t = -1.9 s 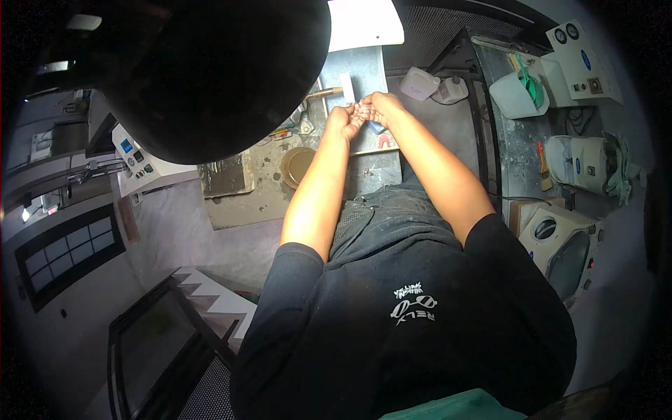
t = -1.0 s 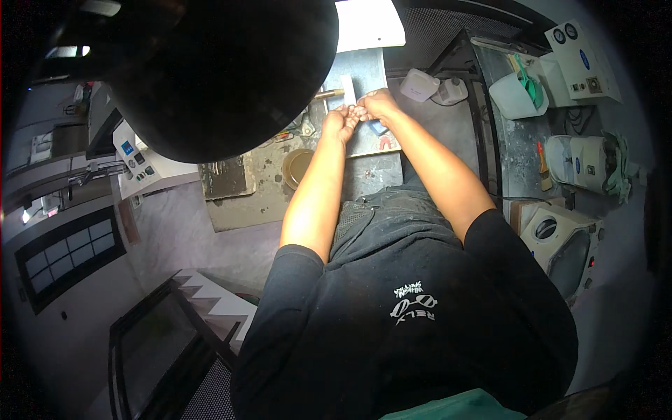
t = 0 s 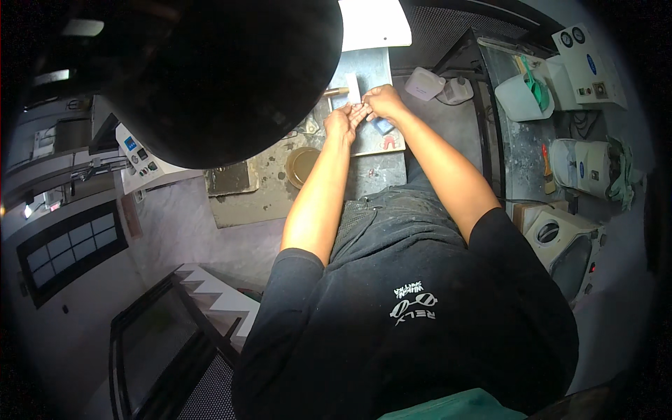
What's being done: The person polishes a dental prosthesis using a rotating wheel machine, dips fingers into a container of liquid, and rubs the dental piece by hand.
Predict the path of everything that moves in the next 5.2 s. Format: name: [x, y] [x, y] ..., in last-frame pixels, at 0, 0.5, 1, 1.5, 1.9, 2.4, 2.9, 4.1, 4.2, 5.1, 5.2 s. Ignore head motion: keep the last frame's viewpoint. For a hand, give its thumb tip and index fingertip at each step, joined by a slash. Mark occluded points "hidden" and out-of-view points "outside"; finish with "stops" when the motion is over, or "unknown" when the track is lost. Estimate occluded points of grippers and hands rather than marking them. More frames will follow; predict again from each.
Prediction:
left hand: [348, 101]/[356, 101] [343, 100]/[349, 102] stops

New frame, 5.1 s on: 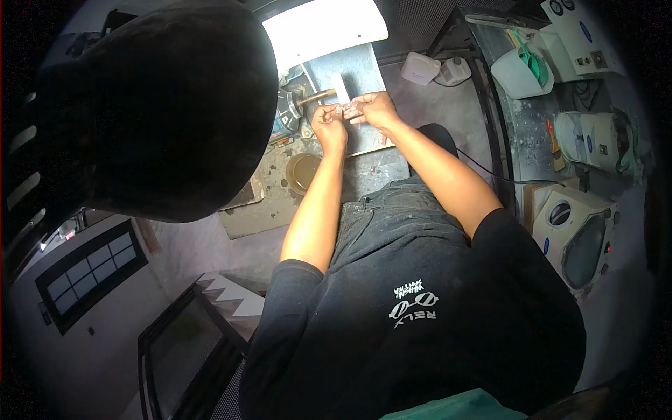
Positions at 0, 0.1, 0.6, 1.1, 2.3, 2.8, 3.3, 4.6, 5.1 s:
left hand: [339, 104]/[338, 103] [338, 105]/[337, 103] [335, 100]/[337, 100] [336, 98]/[339, 98] [336, 99]/[339, 98] [335, 99]/[339, 98] [338, 102]/[340, 101] [344, 105]/[347, 101] [348, 102]/[351, 97]

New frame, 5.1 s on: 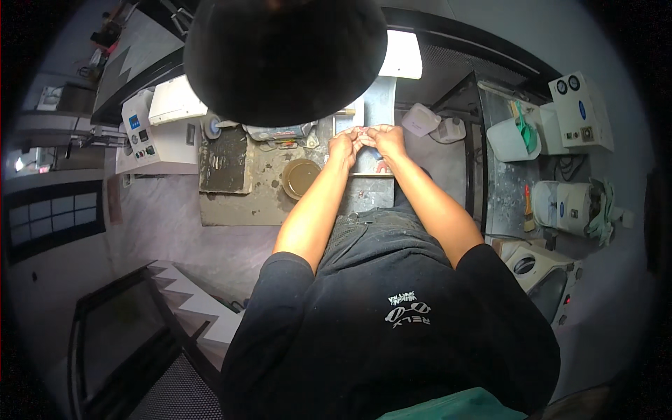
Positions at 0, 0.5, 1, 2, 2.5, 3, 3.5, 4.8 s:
right hand: [368, 125]/[366, 129] [368, 122]/[366, 124] [370, 120]/[367, 122] [380, 118]/[375, 120] [379, 119]/[374, 121] [373, 122]/[367, 123] stops

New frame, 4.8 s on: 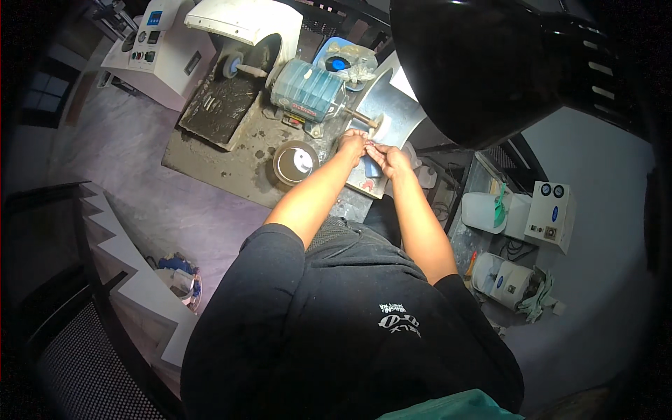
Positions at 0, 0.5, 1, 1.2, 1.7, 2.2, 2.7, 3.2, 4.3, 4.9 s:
small pink dental prosthesis: [370, 143] [369, 143] [374, 143] [377, 143] [377, 143] [376, 144] [377, 144] [380, 146] [381, 152] [375, 155]
left hand: [366, 130]/[366, 131] [366, 131]/[367, 132] [367, 137]/[367, 135] [370, 140]/[370, 138] [368, 139]/[369, 138] [365, 138]/[368, 137] [367, 140]/[370, 138] [369, 141]/[373, 139] [357, 147]/[359, 146] [349, 155]/[349, 153]
right hand: [378, 141]/[371, 140] [377, 143]/[370, 141] [386, 140]/[379, 139] [389, 139]/[383, 139] [387, 138]/[381, 138] [384, 136]/[381, 135] [384, 140]/[382, 139] [387, 145]/[385, 142] [381, 148]/[382, 144] [381, 117]/[380, 117]

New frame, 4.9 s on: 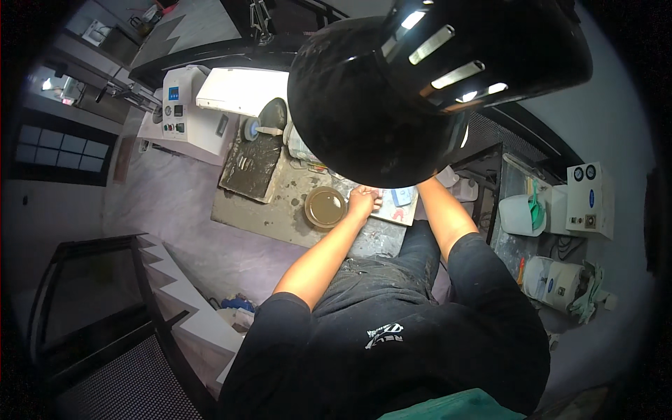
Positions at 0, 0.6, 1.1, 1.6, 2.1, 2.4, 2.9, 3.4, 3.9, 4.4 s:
small pink dental prosthesis: [405, 184] [398, 189] [391, 190] [389, 187] [397, 185] [396, 179] stops
left hand: [379, 188]/[380, 186] [390, 184]/[390, 183] [388, 180]/[386, 177] [386, 179]/[386, 175] [391, 180]/[394, 175] [392, 175]/[395, 171] stops
right hand: [405, 144]/[406, 144] [405, 179]/[406, 177] [397, 183]/[396, 179] [399, 185]/[397, 179] [405, 182]/[405, 178] [404, 175]/[403, 172] stops

